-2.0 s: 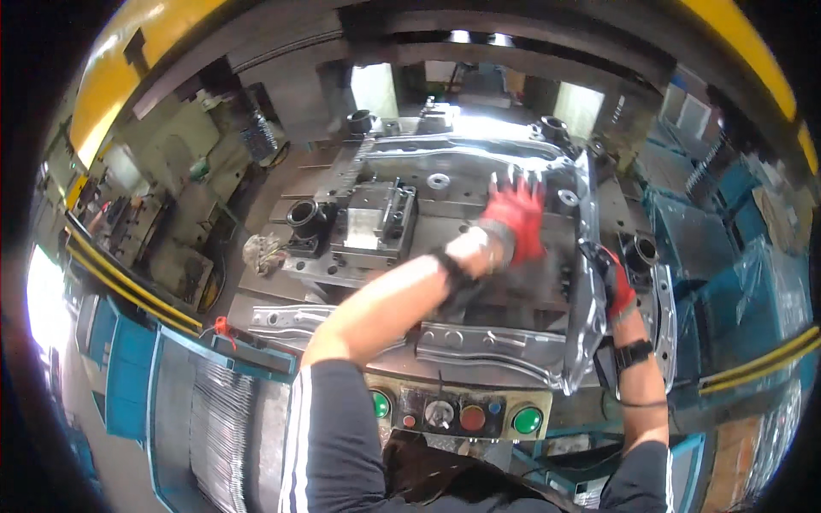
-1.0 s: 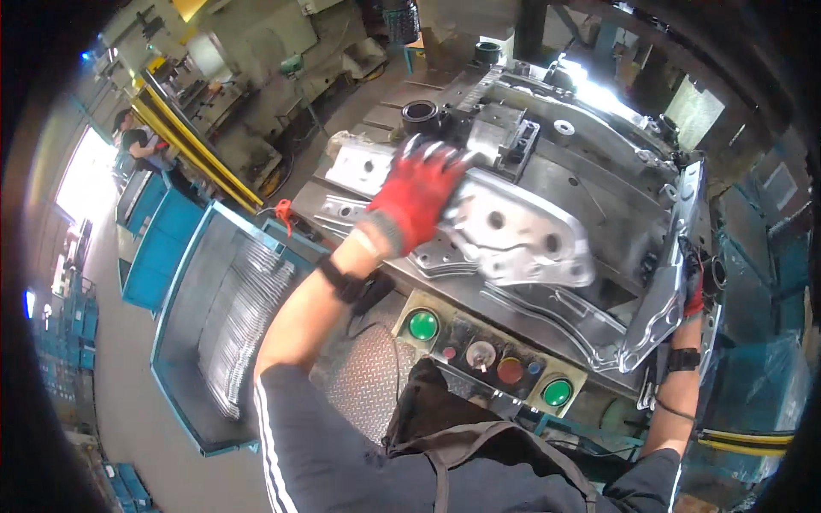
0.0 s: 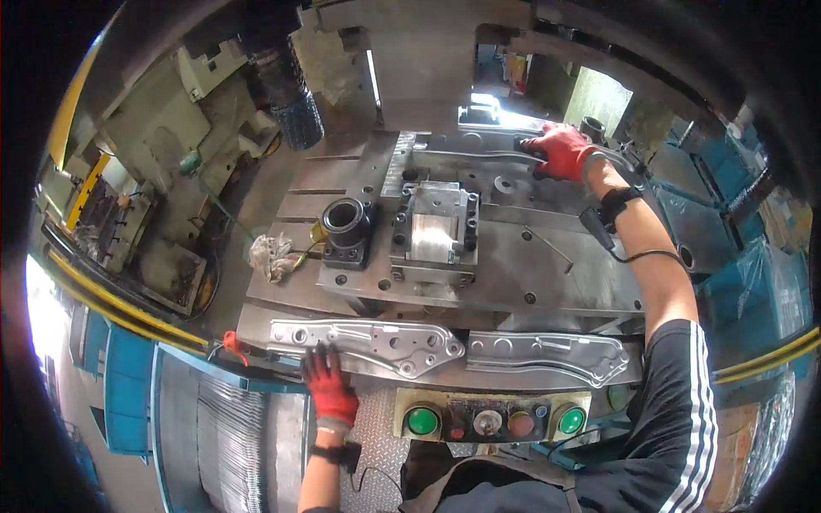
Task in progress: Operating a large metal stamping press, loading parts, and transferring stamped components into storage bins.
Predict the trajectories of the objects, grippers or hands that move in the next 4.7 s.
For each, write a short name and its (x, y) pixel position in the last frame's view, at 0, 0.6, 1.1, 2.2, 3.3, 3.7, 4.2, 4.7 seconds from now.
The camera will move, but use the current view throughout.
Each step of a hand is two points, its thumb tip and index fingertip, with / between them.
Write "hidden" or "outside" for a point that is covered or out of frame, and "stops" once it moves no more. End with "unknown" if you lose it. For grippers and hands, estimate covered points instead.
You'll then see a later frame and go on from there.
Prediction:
stamped metal bracket: (548, 353) (548, 353) (548, 353) (548, 353) (572, 363) (648, 303) (628, 272) (629, 269)
left hand: (350, 385)/(330, 345) (415, 428)/(403, 402) (406, 417)/(390, 392) (404, 412)/(383, 391) (534, 437)/(556, 413) (618, 432)/(623, 354) (622, 381)/(616, 332) (558, 173)/(558, 137)
right hand: (544, 170)/(526, 145) (565, 233)/(565, 190) (559, 415)/(567, 401) (564, 413)/(573, 405) (567, 383)/(562, 345) (651, 284)/(647, 262) (633, 248)/(619, 245) (639, 254)/(628, 253)

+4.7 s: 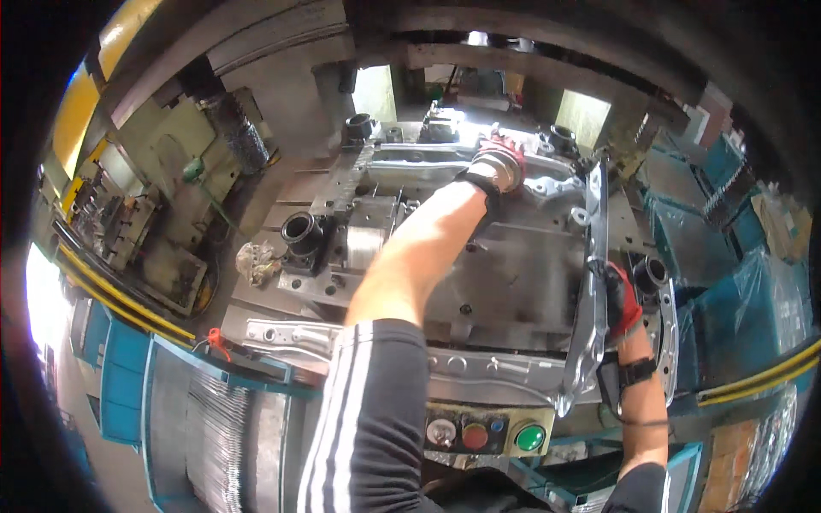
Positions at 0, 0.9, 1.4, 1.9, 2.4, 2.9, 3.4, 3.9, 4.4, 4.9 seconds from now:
stamped metal bracket: (475, 164) (366, 295) (330, 343) stops
stamped metal bracket: (591, 282) (600, 281) (607, 287) (470, 162) (458, 157) (482, 165) stops
left hand: (515, 183)/(517, 147) (361, 296)/(371, 262) (314, 343)/(327, 311) (308, 380)/(298, 346) (324, 424)/(315, 403) (381, 424)/(359, 398) (373, 420)/(358, 400) (370, 414)/(351, 394) (365, 414)/(351, 396) (370, 421)/(349, 397)
right hand: (602, 266)/(590, 265) (614, 253)/(600, 246) (614, 265)/(600, 259) (497, 185)/(480, 160) (475, 164)/(474, 153) (508, 243)/(506, 204) (525, 427)/(535, 423) (527, 424)/(536, 429) (526, 425)/(533, 428) (512, 388)/(513, 351)

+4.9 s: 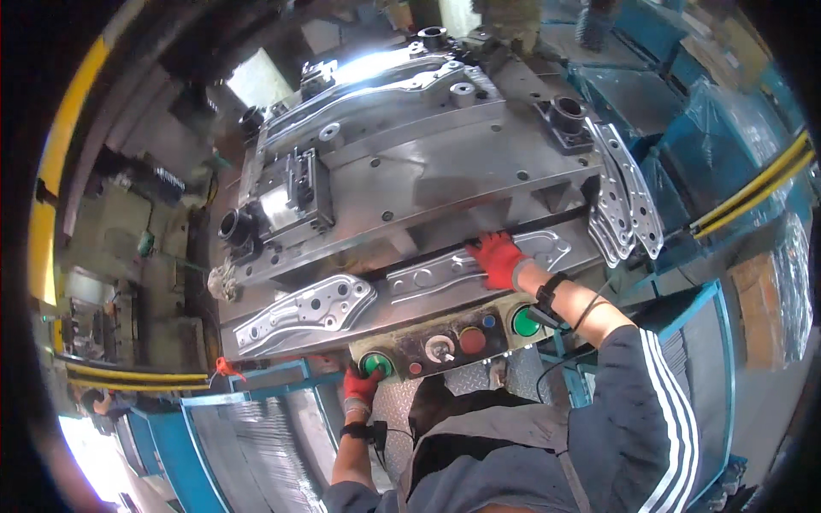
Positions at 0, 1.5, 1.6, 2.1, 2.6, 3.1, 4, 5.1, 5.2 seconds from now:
stamped metal bracket: (359, 99) (359, 99) (359, 99) (357, 95) (321, 183) (300, 317) (304, 311) stops
stamped metal bracket: (477, 265) (509, 149) (512, 152) (509, 141) (512, 147) (513, 151) (333, 99) (373, 88) (373, 88)
left hand: (381, 370)/(354, 357) (524, 204)/(471, 127) (508, 182)/(454, 107) (383, 102)/(379, 81) (315, 187)/(315, 131) (294, 323)/(287, 286) (305, 386)/(274, 368) (382, 366)/(357, 355) (387, 362)/(360, 352)
right hand: (489, 280)/(473, 245) (508, 115)/(491, 126) (510, 115)/(493, 127) (516, 125)/(509, 128) (517, 114)/(505, 117) (515, 114)/(502, 114) (374, 100)/(356, 94) (524, 316)/(532, 315) (526, 316)/(535, 316)

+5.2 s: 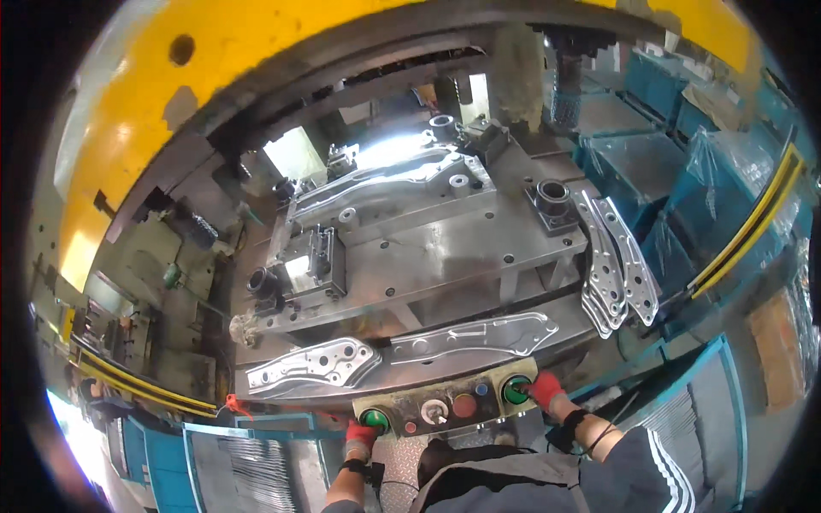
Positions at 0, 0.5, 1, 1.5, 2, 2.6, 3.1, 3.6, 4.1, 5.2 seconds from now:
stamped metal bracket: (377, 180) (377, 180) (377, 180) (377, 180) (377, 180) (377, 180) (360, 182) (323, 267) (304, 372) (305, 371)
stamped metal bracket: (475, 339) (475, 339) (475, 339) (472, 340) (517, 261) (502, 235) (515, 229) (511, 221) (527, 217) (385, 180)
left hand: (384, 424)/(360, 413) (375, 429)/(350, 420) (375, 430)/(356, 419) (385, 437)/(351, 418) (512, 400)/(488, 319) (522, 295)/(473, 229) (383, 185)/(380, 171) (331, 268)/(326, 219) (298, 372)/(296, 345) (340, 437)/(310, 421)
right hand: (519, 386)/(529, 386) (517, 382)/(527, 382) (516, 374)/(523, 350) (484, 355)/(473, 322) (517, 271)/(511, 254) (501, 212)/(486, 210) (507, 215)/(495, 219) (508, 205)/(490, 213) (528, 213)/(510, 220) (385, 188)/(376, 174)

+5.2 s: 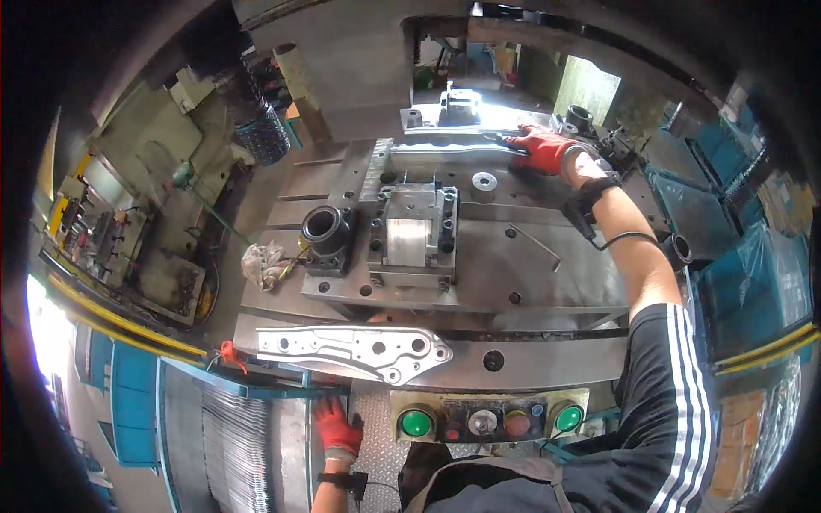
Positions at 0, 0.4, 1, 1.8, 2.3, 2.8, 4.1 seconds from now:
stamped metal bracket: (355, 350) (355, 350) (355, 350) (355, 350) (355, 350) (349, 343) (635, 259)
left hand: (361, 419)/(331, 394) (413, 422)/(400, 399) (401, 405)/(384, 384) (401, 416)/(379, 398) (389, 420)/(370, 406) (411, 423)/(380, 391) (642, 368)/(635, 316)
right hand: (519, 163)/(509, 142) (605, 330)/(620, 293) (565, 411)/(573, 403) (562, 411)/(568, 403) (549, 405)/(571, 374) (361, 366)/(335, 321) (641, 258)/(625, 258)

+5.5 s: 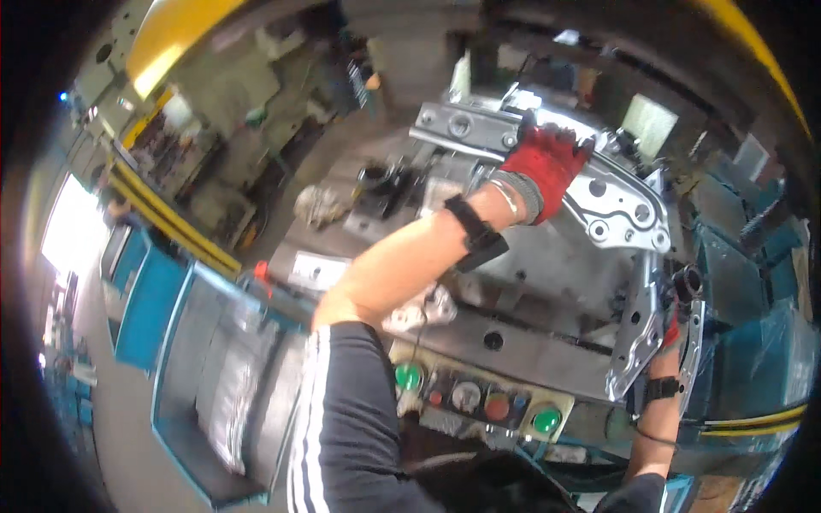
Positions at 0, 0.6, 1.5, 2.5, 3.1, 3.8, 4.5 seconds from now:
stamped metal bracket: (545, 167) (369, 286) hidden hidden hidden hidden hidden
stack of stamped metal brackets: hidden hidden (369, 274) (391, 267) (393, 289) (386, 303) (301, 327)
left hand: (555, 182)/(585, 144) (384, 293)/(397, 261) (390, 287)/(381, 302) (400, 265)/(388, 289) (401, 295)/(393, 299) (370, 318)/(386, 317) (321, 379)/(314, 364)
right hand: (664, 289)/(653, 281) (612, 346)/(622, 320) (409, 292)/(394, 250) (428, 253)/(432, 251) (419, 264)/(418, 271) (424, 287)/(422, 279) (328, 324)/(332, 298)

